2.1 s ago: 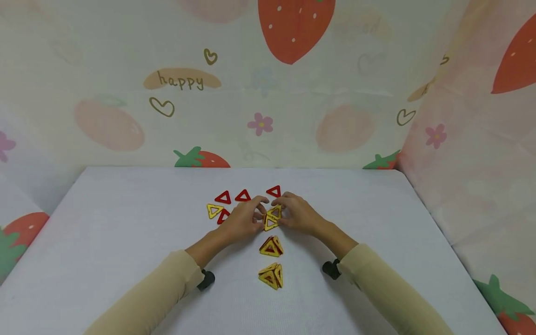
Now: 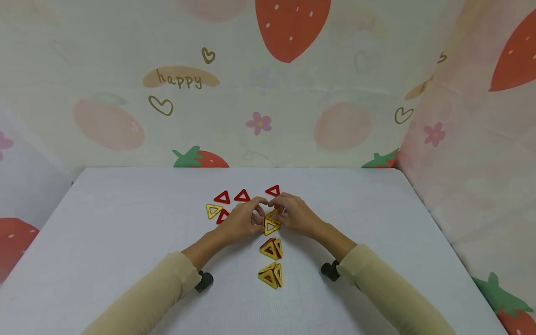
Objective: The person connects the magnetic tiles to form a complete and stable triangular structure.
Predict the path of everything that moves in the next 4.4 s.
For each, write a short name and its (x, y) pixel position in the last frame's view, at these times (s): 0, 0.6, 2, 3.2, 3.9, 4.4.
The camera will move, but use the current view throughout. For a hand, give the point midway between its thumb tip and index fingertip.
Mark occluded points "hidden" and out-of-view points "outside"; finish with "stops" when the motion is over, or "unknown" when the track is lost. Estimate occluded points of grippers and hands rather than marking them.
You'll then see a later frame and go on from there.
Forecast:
right hand: (269, 209) (267, 210) (270, 218) (270, 211) (274, 190) (272, 191)

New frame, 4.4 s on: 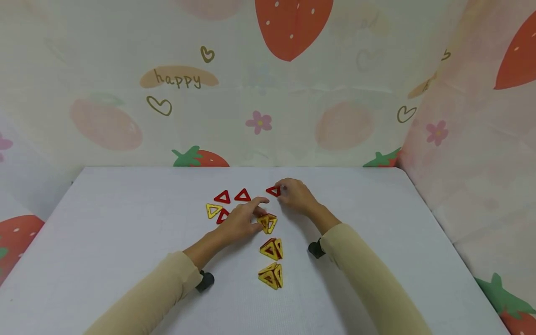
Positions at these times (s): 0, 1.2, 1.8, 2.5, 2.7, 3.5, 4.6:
red triangular magnetic tile: (274, 191) (283, 203) (287, 214) (287, 221) (285, 223) (282, 226) (280, 223)
right hand: (273, 191) (280, 201) (283, 208) (282, 215) (282, 217) (280, 219) (279, 214)

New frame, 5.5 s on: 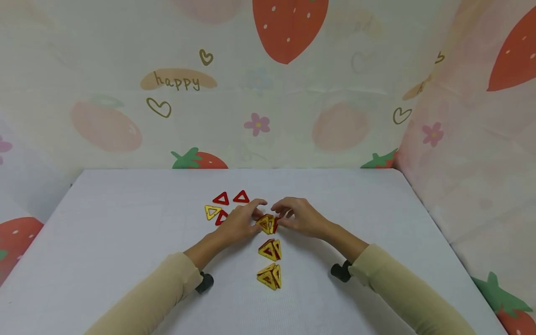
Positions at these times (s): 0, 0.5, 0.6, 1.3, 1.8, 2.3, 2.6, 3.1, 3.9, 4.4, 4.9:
yellow triangular magnetic tile: (211, 212) (211, 212) (211, 212) (211, 212) (211, 212) (211, 212) (211, 212) (211, 212) (213, 214) (215, 214) (222, 216)
red triangular magnetic tile: (221, 219) (221, 219) (221, 219) (221, 219) (221, 219) (221, 219) (221, 219) (221, 219) (222, 217) (224, 217) (232, 217)
left hand: (263, 213) (264, 214) (264, 215) (264, 218) (263, 216) (253, 211) (238, 202) (213, 197) (213, 203) (215, 205) (222, 208)
right hand: (272, 213) (269, 215) (269, 215) (268, 217) (268, 217) (267, 214) (269, 207) (263, 200) (247, 206) (244, 208) (245, 209)

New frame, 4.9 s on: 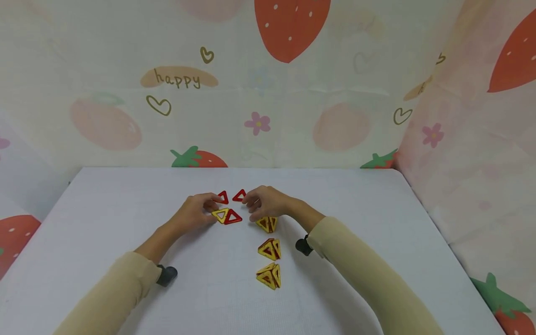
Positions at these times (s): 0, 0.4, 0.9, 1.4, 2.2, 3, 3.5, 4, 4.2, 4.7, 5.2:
yellow triangular magnetic tile: (221, 215) (227, 215) (231, 216) (233, 216) (237, 215) (238, 215) (239, 214) (241, 215) stops
red triangular magnetic tile: (232, 217) (239, 217) (243, 217) (245, 217) (248, 215) stops
left hand: (221, 207) (226, 208) (229, 209) (231, 209) (233, 208) (234, 208) (235, 208) (238, 208) stops

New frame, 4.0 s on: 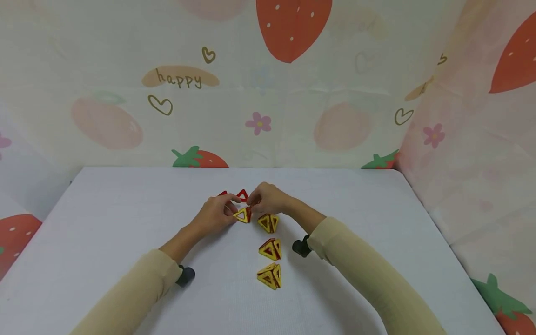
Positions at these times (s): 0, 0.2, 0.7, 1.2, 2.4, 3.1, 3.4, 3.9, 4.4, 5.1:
red triangular magnetic tile: (223, 194) (223, 194) (223, 194) (223, 194) (223, 194) (223, 194) (222, 197) (224, 199) (224, 202) (227, 209)
left hand: (238, 208) (239, 208) (241, 208) (241, 208) (237, 206) (223, 190) (219, 191) (221, 193) (224, 194) (227, 201)

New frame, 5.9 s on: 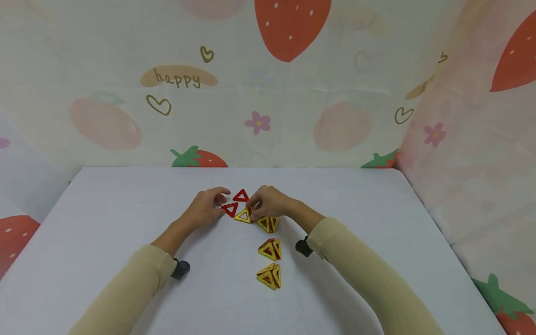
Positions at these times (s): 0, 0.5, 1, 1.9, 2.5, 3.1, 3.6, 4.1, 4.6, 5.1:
red triangular magnetic tile: (230, 209) (232, 210) (235, 210) (236, 208) (238, 207) (239, 209) stops
left hand: (228, 200) (229, 199) (234, 201) (237, 201) (239, 205) (243, 208) stops

